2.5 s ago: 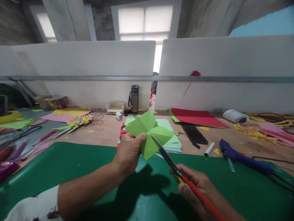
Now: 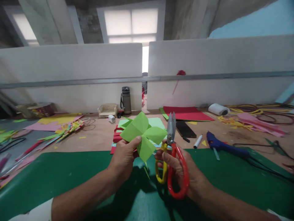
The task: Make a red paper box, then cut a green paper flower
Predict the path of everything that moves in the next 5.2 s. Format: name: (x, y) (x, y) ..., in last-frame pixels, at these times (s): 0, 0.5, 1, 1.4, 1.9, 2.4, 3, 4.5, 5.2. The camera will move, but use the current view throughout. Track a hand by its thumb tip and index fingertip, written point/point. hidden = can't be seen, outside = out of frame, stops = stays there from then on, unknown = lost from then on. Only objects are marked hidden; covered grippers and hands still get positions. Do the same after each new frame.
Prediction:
green paper flower: (143, 134) (148, 140) (148, 140) (132, 124) (133, 117) (134, 117) (135, 119) stops
scissors with red and yellow handles: (171, 150) (169, 149) (170, 147) (168, 155) (159, 159) stops
left hand: (144, 136)/(144, 135) (148, 141)/(149, 140) (149, 143)/(150, 139) (131, 127)/(131, 124) (134, 120)/(134, 118) (135, 120)/(136, 118) (136, 121)/(136, 119) stops
right hand: (160, 150)/(162, 143) (156, 153)/(158, 145) (157, 151)/(159, 144) (169, 152)/(160, 157) (155, 168)/(149, 157) (153, 165)/(149, 157) (150, 161)/(148, 156) (152, 159)/(149, 156) (153, 159)/(150, 158)

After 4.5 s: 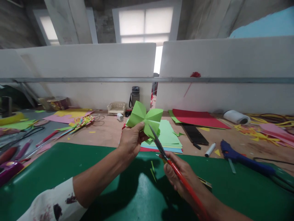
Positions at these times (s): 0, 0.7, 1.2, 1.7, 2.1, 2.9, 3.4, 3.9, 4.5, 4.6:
green paper flower: (145, 120) (145, 120) (145, 120) (148, 122) (148, 122) (150, 123) (150, 124) (150, 124) (149, 123) (147, 122)
left hand: (146, 123)/(146, 120) (147, 123)/(147, 120) (147, 123)/(146, 120) (149, 125)/(149, 122) (150, 126)/(149, 122) (152, 126)/(151, 122) (153, 126)/(151, 123) (153, 127)/(152, 124) (151, 126)/(148, 124) (148, 124)/(145, 122)
right hand: (161, 163)/(157, 159) (162, 163)/(158, 161) (161, 165)/(159, 164) (162, 163)/(158, 163) (162, 165)/(160, 165) (165, 164)/(159, 163) (166, 164)/(162, 168) (164, 163)/(161, 168) (165, 168)/(161, 165) (167, 172)/(163, 170)

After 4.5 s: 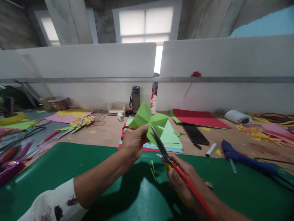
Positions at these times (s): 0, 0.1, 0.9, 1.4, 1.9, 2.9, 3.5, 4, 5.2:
green paper flower: (149, 123) (147, 121) (154, 152) (155, 154) (138, 126) (138, 122) (138, 121) (140, 125) (146, 121)
scissors with red and yellow handles: (170, 163) (170, 165) (185, 155) (184, 154) (181, 162) (172, 173) (173, 168) (185, 167) (175, 167)
left hand: (151, 126)/(149, 124) (149, 124)/(146, 122) (152, 155)/(155, 146) (153, 157)/(155, 149) (139, 129)/(136, 120) (140, 125)/(138, 118) (138, 124)/(138, 117) (136, 128)/(141, 119) (147, 126)/(146, 122)
right hand: (165, 168)/(162, 165) (167, 171)/(163, 169) (173, 159)/(171, 143) (174, 161)/(171, 145) (183, 157)/(169, 160) (169, 179)/(161, 175) (173, 172)/(163, 172) (188, 172)/(170, 164) (172, 176)/(166, 169)

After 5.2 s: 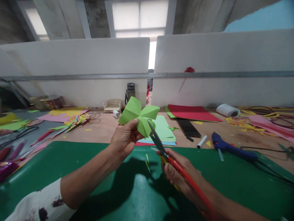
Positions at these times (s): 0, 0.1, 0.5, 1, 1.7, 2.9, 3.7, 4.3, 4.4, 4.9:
right hand: (163, 166)/(158, 160) (159, 166)/(156, 159) (157, 164)/(153, 158) (155, 163)/(154, 158) (156, 161)/(155, 160) (161, 160)/(156, 160) (159, 161)/(158, 165) stops

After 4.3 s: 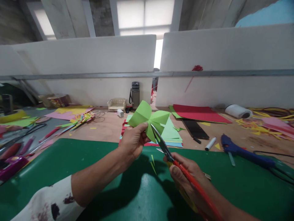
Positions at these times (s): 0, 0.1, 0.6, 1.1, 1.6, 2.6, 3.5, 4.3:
green paper flower: (148, 120) (148, 120) (148, 120) (149, 119) (163, 131) (157, 132) (158, 129) (159, 132)
scissors with red and yellow handles: (172, 161) (172, 161) (173, 161) (191, 151) (192, 145) (182, 145) (184, 145) (189, 142)
left hand: (149, 124)/(148, 121) (149, 124)/(148, 121) (149, 123)/(148, 121) (148, 122)/(148, 116) (162, 135)/(163, 128) (156, 135)/(157, 128) (155, 134)/(157, 123) (157, 139)/(159, 127)
right hand: (166, 165)/(165, 169) (167, 165)/(165, 169) (168, 165)/(165, 167) (172, 156)/(177, 140) (172, 150)/(173, 128) (167, 155)/(171, 138) (165, 153)/(171, 142) (174, 141)/(176, 134)

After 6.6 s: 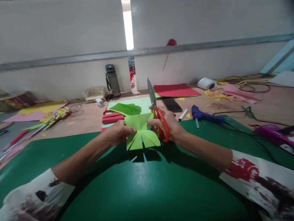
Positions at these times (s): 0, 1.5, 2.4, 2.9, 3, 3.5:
green paper flower: (140, 131) (117, 105) (121, 109) stops
scissors with red and yellow handles: (157, 114) (160, 127) (161, 132) stops
left hand: (138, 133)/(140, 127) (117, 106)/(119, 98) (122, 110)/(125, 104) (123, 110)/(125, 105) stops
right hand: (145, 123)/(149, 109) (159, 130)/(153, 134) (157, 135)/(152, 136) (157, 136)/(153, 136) (157, 136)/(152, 136) (155, 139)/(152, 138)

